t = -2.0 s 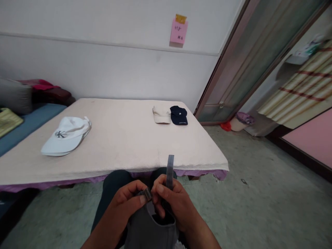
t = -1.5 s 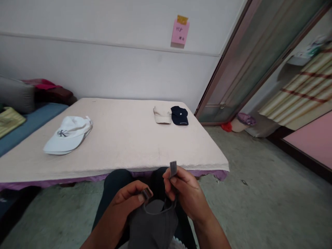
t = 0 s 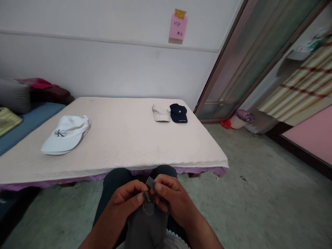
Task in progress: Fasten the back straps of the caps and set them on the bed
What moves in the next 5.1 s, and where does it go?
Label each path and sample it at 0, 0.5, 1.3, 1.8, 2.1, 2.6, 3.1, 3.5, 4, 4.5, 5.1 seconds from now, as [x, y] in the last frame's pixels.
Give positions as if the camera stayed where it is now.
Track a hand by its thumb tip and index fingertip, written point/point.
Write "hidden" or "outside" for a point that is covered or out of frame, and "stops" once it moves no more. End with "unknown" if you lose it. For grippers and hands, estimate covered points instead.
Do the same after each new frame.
left hand: [147, 192]/[150, 196] [149, 191]/[145, 196] [148, 191]/[149, 198] [149, 195]/[149, 200] [151, 197]/[147, 202] [151, 197]/[147, 199] [154, 196]/[151, 199] [152, 194]/[149, 199] [151, 191]/[147, 197] [152, 193]/[150, 202] [151, 201]/[150, 202]
right hand: [154, 183]/[155, 194] [150, 186]/[155, 194] [155, 188]/[154, 203] [153, 197]/[153, 211] [153, 194]/[154, 206] [153, 196]/[155, 199] [153, 186]/[151, 185] [151, 197]/[147, 197] [155, 191]/[156, 196] [165, 188]/[166, 194] [161, 193]/[161, 188]

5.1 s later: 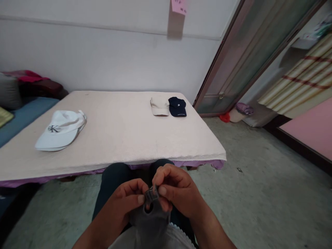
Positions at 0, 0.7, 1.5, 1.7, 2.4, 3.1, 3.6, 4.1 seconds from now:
left hand: [148, 196]/[147, 198] [154, 196]/[149, 200] [155, 198]/[151, 199] [156, 197]/[151, 196] [156, 194]/[151, 192] [155, 192]/[150, 189] [155, 192]/[150, 190] [154, 193]/[148, 194]
right hand: [158, 189]/[158, 184] [159, 196]/[152, 197] [160, 197]/[152, 198] [162, 196]/[153, 198] [161, 193]/[155, 193] [157, 190]/[156, 188] [157, 189]/[155, 188] [155, 189]/[155, 189]

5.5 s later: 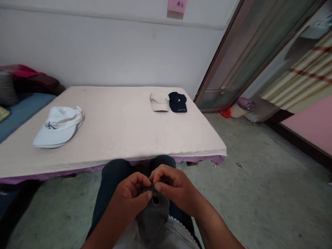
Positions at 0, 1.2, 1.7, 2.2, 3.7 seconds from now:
gray baseball cap: [153, 216] [152, 211] [151, 212] [153, 216] [156, 223]
left hand: [154, 191]/[149, 187] [151, 185]/[146, 184] [150, 183]/[145, 189] [153, 194]/[148, 194] [153, 196]/[148, 202]
right hand: [154, 185]/[155, 185] [153, 186]/[151, 181] [153, 187]/[150, 182] [156, 186]/[155, 187] [157, 196]/[158, 190]

